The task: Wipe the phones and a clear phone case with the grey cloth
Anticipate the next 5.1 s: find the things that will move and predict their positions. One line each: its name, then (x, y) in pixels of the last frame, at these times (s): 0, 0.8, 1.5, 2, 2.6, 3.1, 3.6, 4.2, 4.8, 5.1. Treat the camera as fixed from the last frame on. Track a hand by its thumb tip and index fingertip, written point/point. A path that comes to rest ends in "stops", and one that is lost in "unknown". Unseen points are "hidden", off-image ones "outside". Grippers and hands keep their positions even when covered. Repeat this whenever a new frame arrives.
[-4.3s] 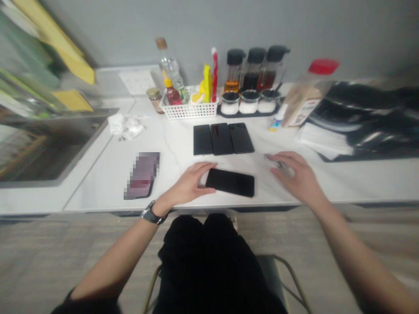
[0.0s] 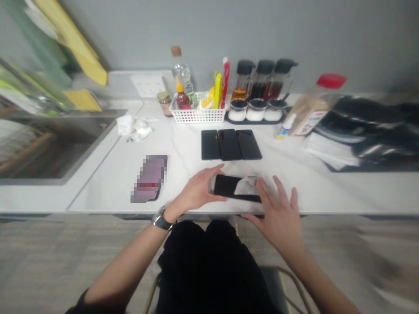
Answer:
grey cloth: (247, 186) (218, 187) (280, 180) (280, 180) hidden hidden hidden hidden (279, 176) (279, 172)
black phone with pale edges: (238, 188) (240, 187) (234, 189) (196, 156) (190, 144) stops
white-backed phone with black screen: (210, 145) (210, 145) (210, 145) (210, 145) (211, 145) (211, 146) (214, 138) (209, 141) (221, 154) (228, 160)
black phone: (229, 144) (229, 144) (229, 144) (229, 144) (229, 144) (229, 144) (236, 160) (236, 159) (226, 141) (226, 141)
left hand: (226, 199)/(225, 163) (226, 199)/(225, 163) (222, 202)/(223, 167) (194, 171)/(189, 152) (183, 146)/(187, 146) (186, 146)/(184, 148) (194, 134)/(195, 128) (213, 140)/(212, 137) (211, 144)/(232, 149) (219, 149)/(241, 155)
right hand: (233, 213)/(248, 178) (209, 227)/(222, 183) (242, 196)/(239, 166) (185, 159)/(194, 154) (213, 131)/(209, 125) (202, 131)/(206, 128) (207, 112)/(214, 117) (237, 171)/(229, 152) (269, 171)/(265, 163) (268, 162)/(262, 157)

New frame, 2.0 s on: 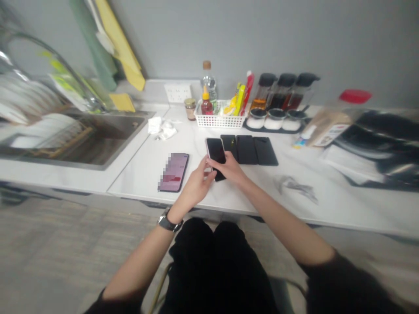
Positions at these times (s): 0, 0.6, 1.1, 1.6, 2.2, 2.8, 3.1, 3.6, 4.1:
grey cloth: (295, 188) hidden hidden hidden hidden (295, 183) (296, 179) (253, 163) (252, 159)
black phone with pale edges: (217, 157) (210, 146) stops
white-backed phone with black screen: (229, 146) (228, 148) (227, 149) (231, 142) (230, 144) (240, 157) (247, 163) (244, 173) (244, 174)
black phone: (246, 149) (246, 149) (246, 149) (253, 164) (254, 163) (246, 144) stops
left hand: (214, 170)/(210, 153) (203, 147)/(206, 148) (206, 148)/(204, 149) (217, 137)/(216, 132) (234, 144)/(233, 141) (231, 148)/(250, 154) (238, 153)/(258, 160) (237, 152)/(256, 159) (234, 151)/(255, 159)
right hand: (206, 159)/(213, 155) (231, 136)/(228, 130) (221, 135)/(225, 133) (228, 119)/(234, 123) (253, 175)/(246, 156) (285, 178)/(281, 169) (285, 168)/(279, 163) (253, 172)/(245, 155) (243, 186)/(246, 154)

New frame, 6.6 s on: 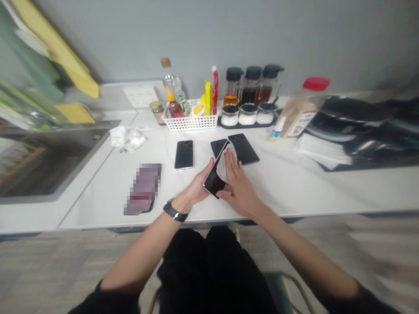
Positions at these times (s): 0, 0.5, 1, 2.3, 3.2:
grey cloth: (224, 163) (253, 168) (244, 167) (212, 183) (217, 189)
white-backed phone with black screen: (219, 170) (236, 172) (229, 163) (212, 162) hidden
left hand: (214, 156)/(232, 159) (239, 169)/(225, 143) (225, 155)/(221, 140) (202, 146)/(233, 150) unknown
right hand: (212, 193)/(225, 153) (240, 163)/(239, 161) (237, 164)/(233, 176) (199, 233)/(204, 177) (211, 243)/(210, 191)

